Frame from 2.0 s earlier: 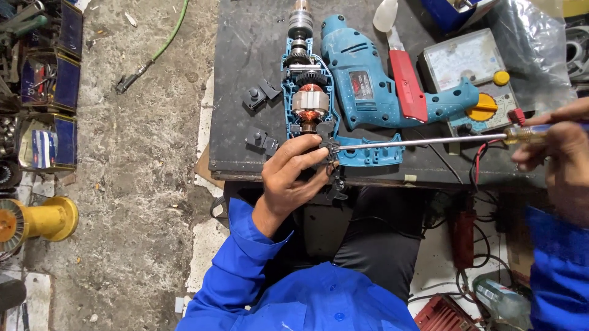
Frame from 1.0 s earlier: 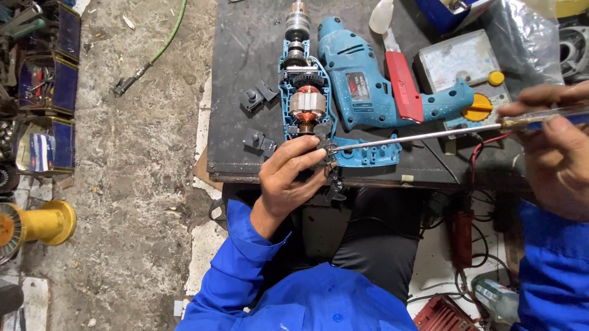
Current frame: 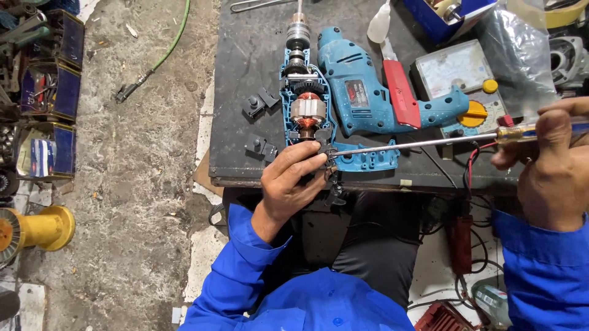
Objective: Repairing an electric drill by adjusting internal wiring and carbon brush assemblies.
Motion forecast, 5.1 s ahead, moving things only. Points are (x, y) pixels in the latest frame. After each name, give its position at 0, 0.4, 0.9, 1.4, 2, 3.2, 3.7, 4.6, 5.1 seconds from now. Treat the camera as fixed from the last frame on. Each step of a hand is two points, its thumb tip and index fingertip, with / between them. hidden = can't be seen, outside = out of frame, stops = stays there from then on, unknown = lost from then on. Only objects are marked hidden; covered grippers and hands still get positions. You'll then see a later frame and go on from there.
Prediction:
long screwdriver with blue handle: (477, 137) (476, 134) (476, 135) (476, 140) (476, 144) (474, 146) (473, 151) (472, 153) (479, 159)
right hand: (560, 107)/(546, 109) (553, 107)/(550, 101) (561, 106)/(550, 106) (547, 116)/(549, 114) (540, 124)/(548, 123) (538, 136)/(554, 130) (535, 134)/(539, 139) (523, 140)/(543, 139) (551, 154)/(555, 152)

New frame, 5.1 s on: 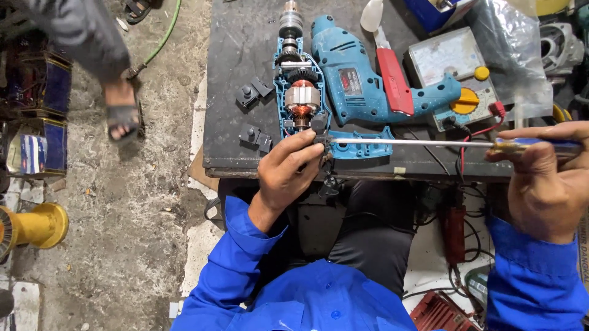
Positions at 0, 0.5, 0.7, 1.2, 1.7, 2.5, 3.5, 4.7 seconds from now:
long screwdriver with blue handle: (471, 144) (477, 104) (467, 100) (460, 98) stops
black power cord end with wires: (329, 183) (329, 183) (329, 183) (329, 183) (348, 176) (359, 158) (358, 166) (351, 171)
left hand: (320, 154)/(319, 147) (320, 157)/(312, 152) (323, 157)/(315, 145) (329, 154)/(321, 131) (334, 157)/(329, 137) (332, 159)/(324, 137) (328, 161)/(320, 145) (322, 162)/(315, 143)
right hand: (541, 137)/(545, 136) (493, 136)/(509, 150) (478, 139)/(483, 142) (340, 186)/(352, 172) (350, 169)/(356, 157) (353, 148)/(354, 137) (352, 150)/(351, 147) (345, 156)/(342, 153)

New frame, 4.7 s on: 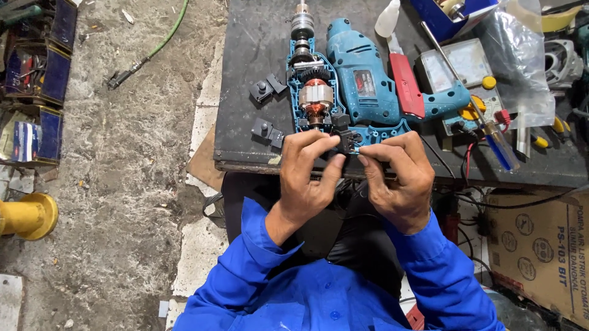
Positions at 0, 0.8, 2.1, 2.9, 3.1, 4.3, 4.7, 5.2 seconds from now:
black wired trigger switch: (344, 140) (343, 138) (347, 135) (349, 130) (351, 129) (349, 127) (353, 126) (357, 122)
black power cord end with wires: (368, 165) (365, 165) (370, 165) (365, 173) (365, 173) (372, 161) (374, 162) (373, 180)
left hand: (342, 155)/(338, 136) (346, 150)/(343, 130) (350, 149)/(345, 125) (344, 150)/(350, 123) (347, 150)/(349, 123) (343, 142)/(348, 127) (351, 140)/(353, 123) (349, 133)/(351, 112)
right hand: (364, 151)/(362, 147) (366, 152)/(361, 153) (370, 153)/(371, 152) (374, 146)/(378, 142) (375, 143)/(379, 140) (367, 143)/(369, 142) (370, 138)/(372, 136) (433, 133)/(434, 126)

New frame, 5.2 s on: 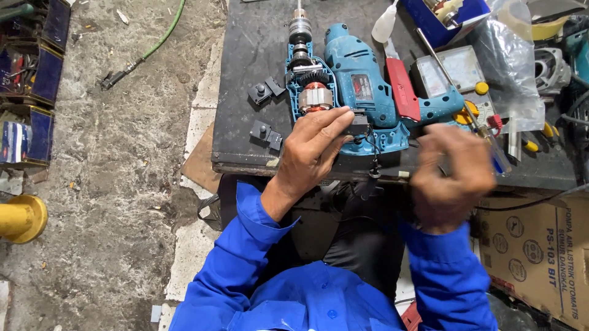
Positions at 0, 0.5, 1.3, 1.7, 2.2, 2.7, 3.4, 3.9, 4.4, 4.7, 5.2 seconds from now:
long screwdriver with blue handle: (464, 107) (471, 112) (370, 223) (357, 223) (356, 218) (352, 217) (351, 217) (345, 216) (339, 215) stops
right hand: (429, 136)/(429, 129) (482, 146)/(493, 121) (373, 243)/(364, 230) (359, 243)/(351, 231) (358, 237)/(350, 226) (353, 237)/(346, 226) (353, 236)/(346, 225) (350, 235)/(335, 226) (336, 233)/(335, 225) (337, 228)/(332, 218) (340, 220)/(334, 213)

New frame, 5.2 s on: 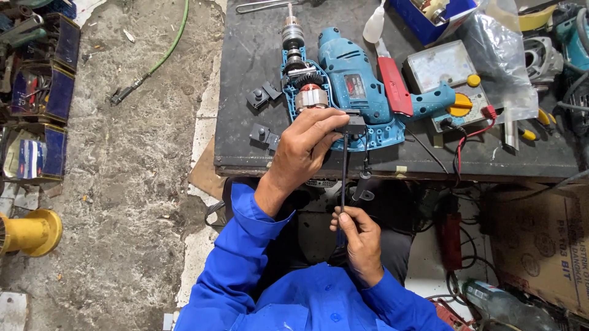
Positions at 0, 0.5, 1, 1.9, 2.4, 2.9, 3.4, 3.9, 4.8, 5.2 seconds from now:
long screwdriver with blue handle: (342, 210) (340, 210) (338, 221) (467, 94) stops
black power cord end with wires: (365, 175) (365, 175) (365, 175) (365, 175) (365, 175) (370, 168) (370, 167) (367, 166) (362, 162) (355, 158)
right hand: (342, 216)/(336, 210) (338, 216)/(336, 211) (335, 228)/(336, 226) (473, 101)/(480, 94) (380, 146)/(391, 136) (369, 146)/(368, 144) (366, 148)/(364, 143) (365, 146)/(363, 143) (360, 141)/(361, 138) (353, 138)/(353, 135)

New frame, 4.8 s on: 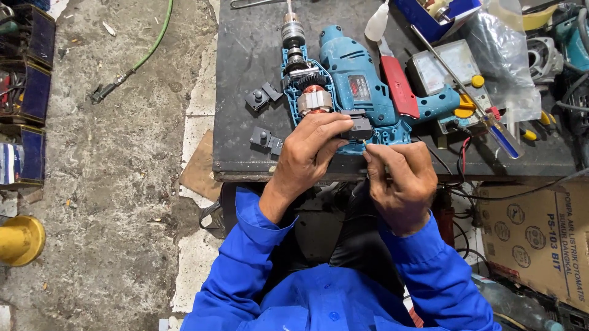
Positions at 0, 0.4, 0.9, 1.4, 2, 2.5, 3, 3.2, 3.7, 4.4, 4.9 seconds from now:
black power cord end with wires: (371, 169) (364, 166) (362, 164) (362, 165) (363, 164) (366, 166) (358, 193) stops
left hand: (345, 138)/(353, 120) (346, 139)/(353, 124) (345, 140)/(354, 125) (344, 140)/(353, 125) (345, 140)/(353, 128) (344, 139)/(355, 128) (347, 141)/(356, 130) (347, 141)/(355, 129) (341, 144)/(346, 130) (343, 147)/(353, 141) (337, 148)/(351, 144)
right hand: (368, 147)/(370, 144) (361, 145)/(362, 141) (360, 144)/(359, 140) (359, 142)/(355, 140) (357, 141)/(355, 139) (357, 141)/(355, 140) (357, 146)/(379, 125) (365, 147)/(375, 124) (350, 158)/(363, 126) (354, 154)/(363, 124) (353, 153)/(362, 122)

